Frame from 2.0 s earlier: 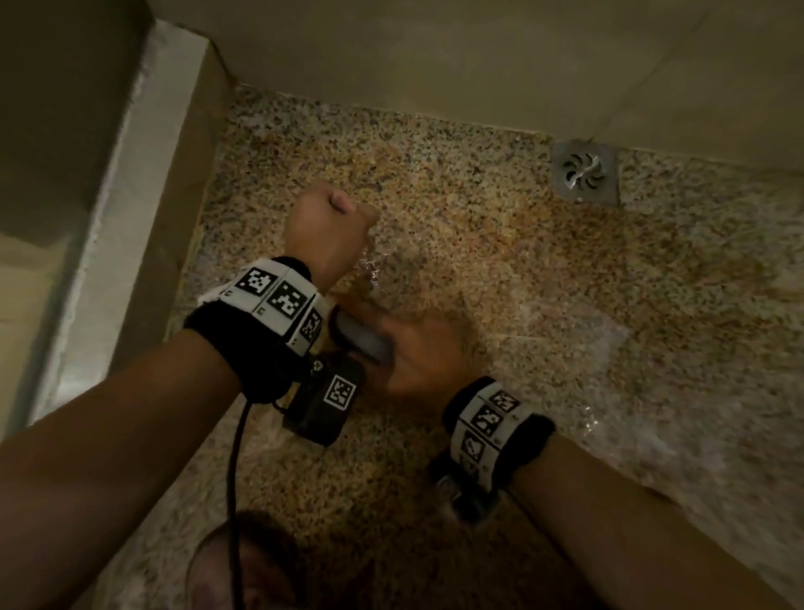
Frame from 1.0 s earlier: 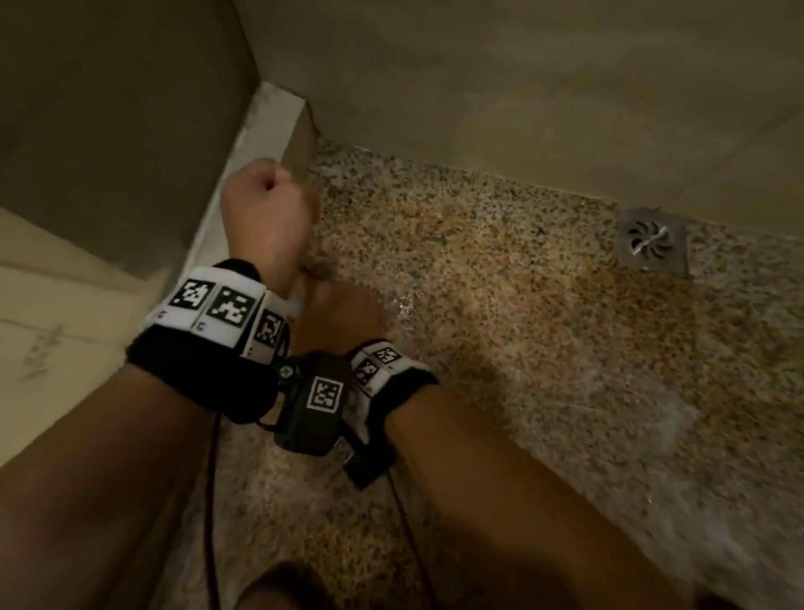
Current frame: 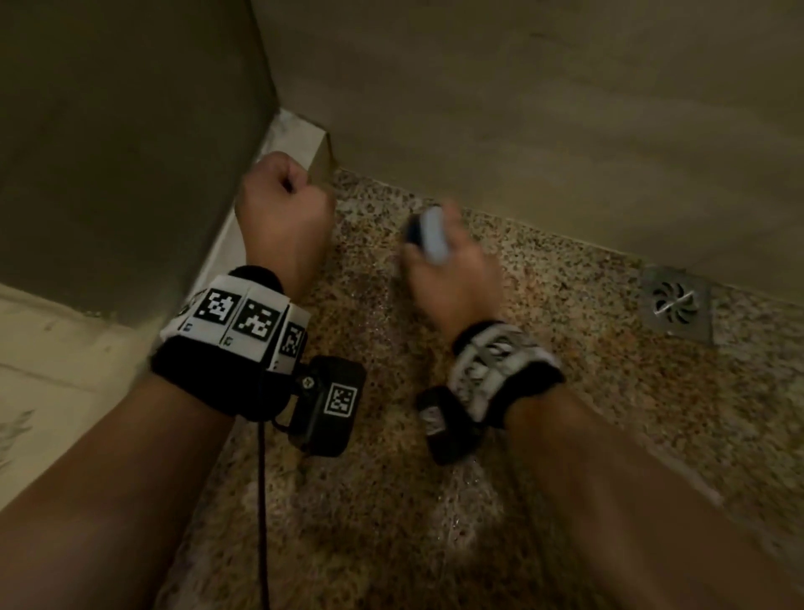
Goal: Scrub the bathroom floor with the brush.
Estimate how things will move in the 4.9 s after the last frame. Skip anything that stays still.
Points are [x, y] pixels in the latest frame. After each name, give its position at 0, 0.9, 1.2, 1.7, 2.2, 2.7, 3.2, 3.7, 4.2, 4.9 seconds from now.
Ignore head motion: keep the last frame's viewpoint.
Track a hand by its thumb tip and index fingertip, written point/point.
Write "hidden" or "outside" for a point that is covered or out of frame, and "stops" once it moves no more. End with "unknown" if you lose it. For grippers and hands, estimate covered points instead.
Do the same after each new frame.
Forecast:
blue scrub brush: [430, 235] [532, 234] [529, 224] [346, 172] [650, 271] [499, 266] [480, 345] [494, 401] [519, 443] [621, 341]
left hand: [320, 207]/[301, 199] [399, 218]/[389, 217] [404, 197]/[394, 198] [355, 185]/[343, 184] [476, 220]/[469, 223] [457, 240]/[452, 241] [489, 254]/[486, 253] [529, 268]/[528, 266] [535, 304]/[534, 306] [554, 328]/[557, 333]
right hand: [412, 243]/[446, 200] [518, 237]/[544, 206] [511, 232]/[538, 217] [341, 195]/[354, 158] [624, 269]/[659, 262] [485, 277]/[513, 236] [471, 354]/[486, 300] [489, 423]/[510, 352] [511, 458]/[508, 389] [606, 355]/[633, 296]

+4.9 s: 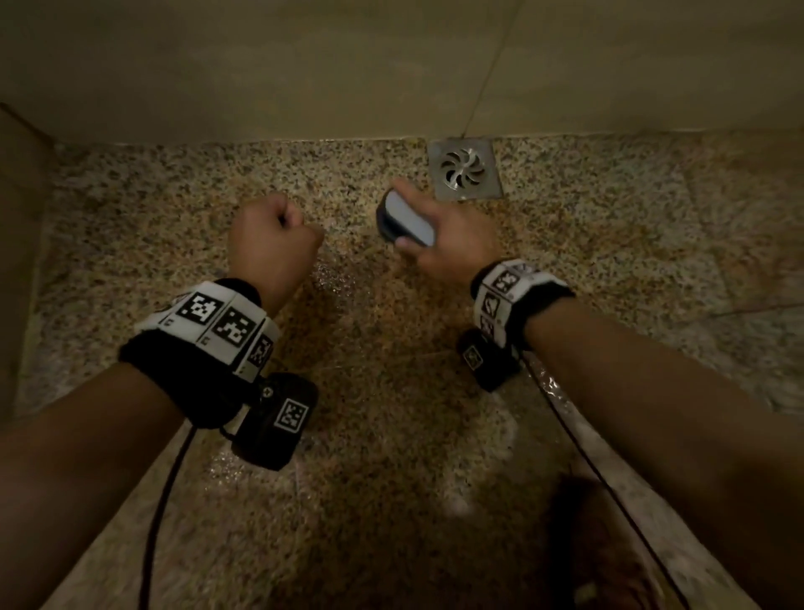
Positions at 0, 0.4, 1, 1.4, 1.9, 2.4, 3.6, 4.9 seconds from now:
blue scrub brush: [404, 219] [347, 326] [441, 244] [435, 390] [447, 353] [369, 313] [726, 126] [772, 163]
left hand: [311, 227]/[295, 228] [294, 244]/[276, 249] [367, 280]/[368, 283] [414, 244]/[418, 245] [404, 212]/[410, 209] [388, 165]/[394, 162] [671, 92]/[690, 89] [661, 114]/[679, 105]
right hand: [396, 237]/[397, 172] [339, 353]/[330, 295] [432, 267]/[437, 200] [437, 416]/[402, 361] [459, 383]/[419, 331] [379, 332]/[400, 321] [711, 128]/[734, 132] [748, 165]/[768, 178]

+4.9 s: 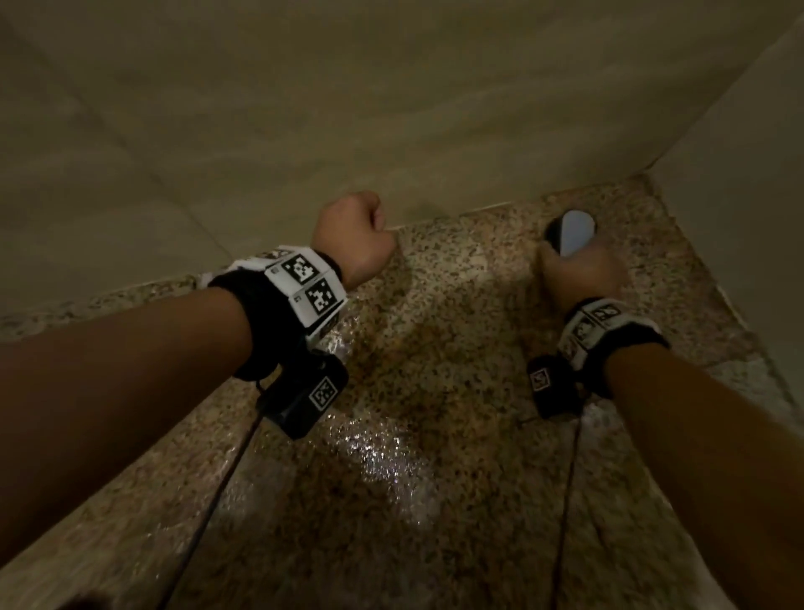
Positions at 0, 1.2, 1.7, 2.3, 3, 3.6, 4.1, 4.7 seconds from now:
blue scrub brush: [572, 235] [298, 256] [533, 325] [614, 375] [410, 301] [646, 478] [541, 392] [504, 404]
left hand: [380, 233]/[372, 233] [268, 268]/[250, 273] [305, 272]/[284, 277] [377, 281]/[358, 284] [336, 288]/[313, 293] [518, 431]/[507, 434] [472, 378]/[469, 387] [529, 436]/[529, 412]
right hand: [543, 242]/[580, 247] [276, 274]/[304, 259] [499, 325]/[556, 323] [582, 365]/[647, 380] [383, 303]/[425, 302] [622, 456]/[693, 512] [514, 391]/[525, 388] [455, 419]/[471, 403]

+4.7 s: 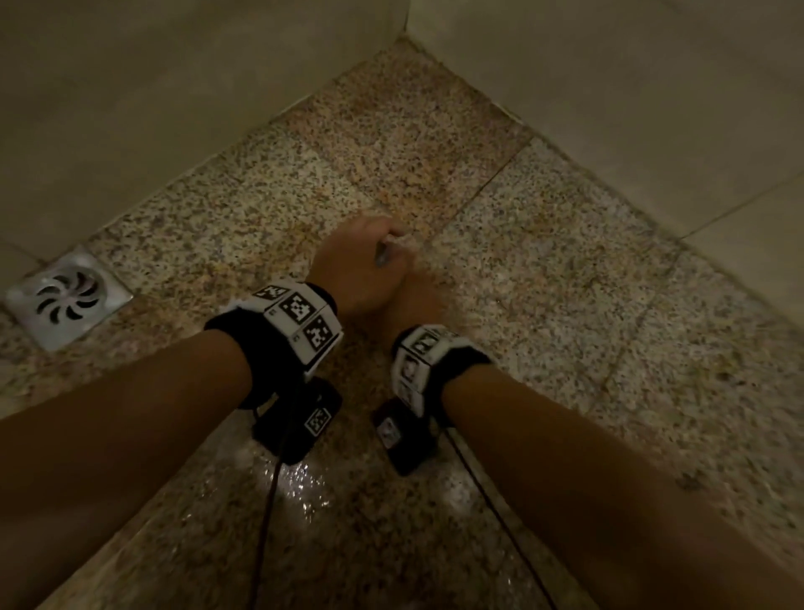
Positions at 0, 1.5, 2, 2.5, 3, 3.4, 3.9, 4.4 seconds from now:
blue scrub brush: [388, 248] [490, 253] [332, 286] [664, 434] [599, 379] [481, 400] [675, 499] [625, 462]
left hand: [410, 240]/[404, 231] [255, 231]/[239, 221] [255, 236]/[247, 221] [532, 321]/[527, 313] [473, 318]/[473, 315] [505, 362]/[511, 363] [543, 370]/[536, 359] [516, 392]/[521, 384]
right hand: [357, 281]/[365, 267] [459, 264]/[508, 252] [307, 297]/[341, 268] [635, 427]/[692, 439] [578, 375]/[625, 380] [457, 398]/[470, 389] [652, 487]/[717, 515] [604, 458]/[648, 465]

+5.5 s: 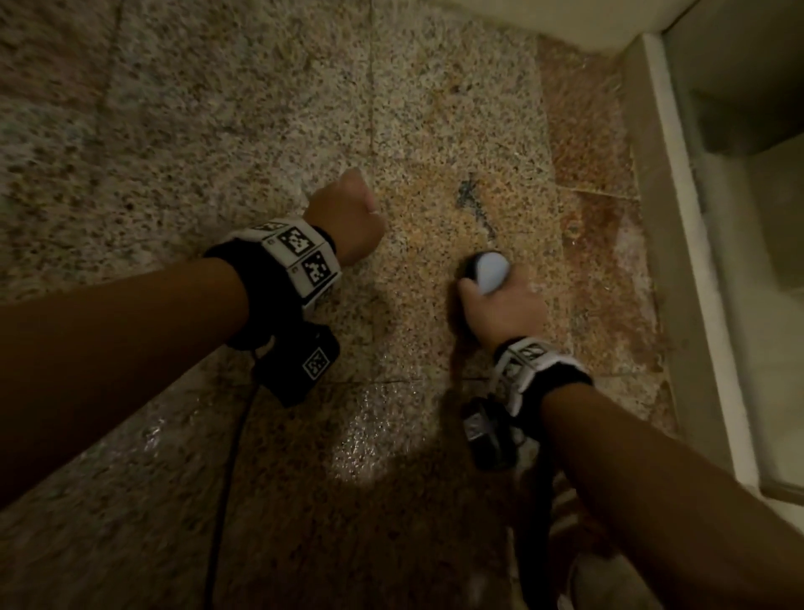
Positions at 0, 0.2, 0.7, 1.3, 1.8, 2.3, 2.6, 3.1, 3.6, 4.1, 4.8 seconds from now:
blue scrub brush: [486, 274] [494, 280] [512, 293] [508, 288] [506, 330] [530, 336] [500, 359] [522, 338] [455, 285] [345, 246] [306, 193]
left hand: [371, 207]/[372, 205] [374, 202]/[365, 192] [371, 223]/[370, 215] [405, 188]/[395, 181] [468, 286]/[467, 282] [507, 280]/[474, 290] [481, 276]/[446, 286] [429, 254]/[402, 274] [312, 192]/[282, 206] [228, 216]/[209, 212] [146, 170]/[112, 176]
right hand: [463, 277]/[505, 271] [324, 264]/[344, 248] [486, 296]/[527, 292] [485, 288]/[519, 286] [481, 327]/[526, 329] [511, 334]/[539, 337] [474, 362]/[510, 359] [492, 332]/[531, 338] [430, 282]/[479, 283] [319, 239]/[361, 232] [275, 193]/[314, 182]

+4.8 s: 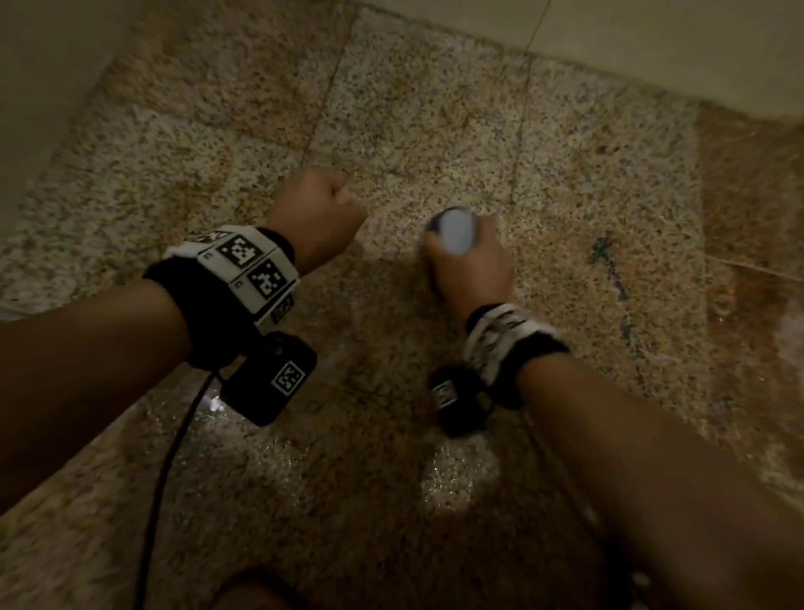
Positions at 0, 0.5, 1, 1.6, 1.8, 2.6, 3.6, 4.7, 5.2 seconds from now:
blue scrub brush: [454, 233] [321, 257] [290, 259] [291, 217] [287, 204] [269, 155] [264, 215] [387, 256] [426, 321]
left hand: [346, 201]/[331, 205] [287, 203]/[270, 199] [236, 220]/[217, 218] [218, 160]/[196, 157] [248, 167]/[230, 164] [184, 147]/[163, 151] [128, 191]/[94, 197] [285, 242]/[272, 241] [417, 281]/[409, 289]
right hand: [431, 229]/[461, 224] [303, 278]/[326, 241] [270, 289]/[291, 256] [280, 233]/[289, 201] [246, 245]/[253, 235] [261, 169]/[287, 163] [244, 233]/[266, 197] [381, 277]/[381, 229] [425, 343]/[425, 305]

